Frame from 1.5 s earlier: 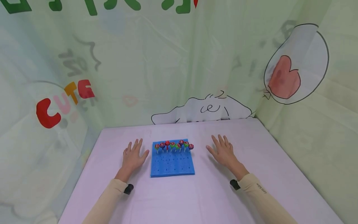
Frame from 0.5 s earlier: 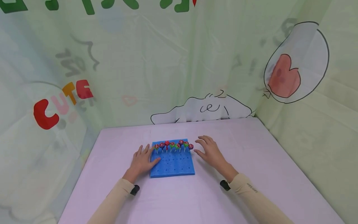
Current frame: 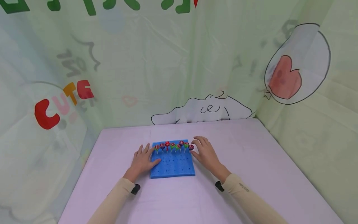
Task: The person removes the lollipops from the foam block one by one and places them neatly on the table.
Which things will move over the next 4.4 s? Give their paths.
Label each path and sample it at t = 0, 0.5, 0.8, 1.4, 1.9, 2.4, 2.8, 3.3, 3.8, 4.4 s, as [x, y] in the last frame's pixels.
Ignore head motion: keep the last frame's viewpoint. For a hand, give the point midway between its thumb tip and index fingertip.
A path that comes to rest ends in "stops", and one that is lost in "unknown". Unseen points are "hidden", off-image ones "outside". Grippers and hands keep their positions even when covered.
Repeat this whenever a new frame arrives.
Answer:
purple lollipop: [191, 147] [191, 147] [191, 147] [191, 145] [191, 143] [192, 140] [193, 139] [196, 140] [198, 143] [198, 145]
right hand: [199, 148] [199, 148] [199, 148] [198, 146] [199, 143] [200, 141] [201, 140] [204, 141] [206, 144] [206, 146]

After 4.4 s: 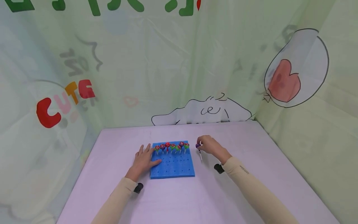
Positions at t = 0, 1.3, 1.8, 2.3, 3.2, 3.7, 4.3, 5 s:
right hand: [206, 147] [205, 151] [205, 151] [205, 149] [202, 143] [195, 144] stops

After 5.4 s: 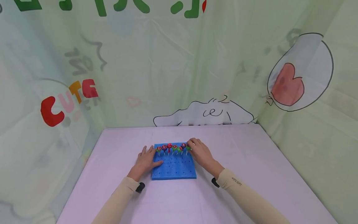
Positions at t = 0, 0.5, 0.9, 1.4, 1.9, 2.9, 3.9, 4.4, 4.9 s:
green lollipop: [189, 148] [189, 147] [189, 146] [190, 145] [190, 144] [194, 146] [203, 150] [207, 151] [207, 152]
right hand: [196, 148] [196, 147] [196, 145] [197, 144] [198, 145] [202, 146] [210, 151] [213, 152] [214, 153]

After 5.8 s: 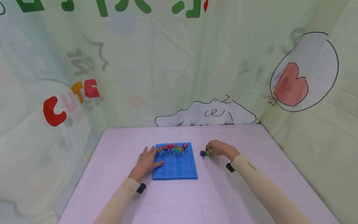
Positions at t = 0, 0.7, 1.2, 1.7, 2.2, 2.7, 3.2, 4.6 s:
right hand: [215, 154] [214, 153] [210, 151] [204, 148] [198, 146] [195, 146] stops

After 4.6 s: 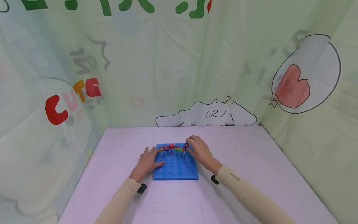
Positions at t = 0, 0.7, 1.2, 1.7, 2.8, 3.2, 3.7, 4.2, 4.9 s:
purple lollipop: [186, 146] [187, 144] [190, 148] [192, 150] [206, 151] [213, 153] [214, 154] stops
right hand: [194, 146] [196, 145] [197, 149] [200, 150] [214, 152] [221, 153] [223, 154] [223, 155] [221, 152]

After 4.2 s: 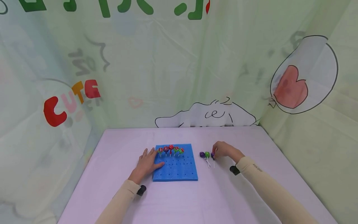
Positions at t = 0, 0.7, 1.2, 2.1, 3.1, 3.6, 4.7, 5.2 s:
right hand: [222, 156] [220, 152] [217, 150] [205, 148] [190, 151] stops

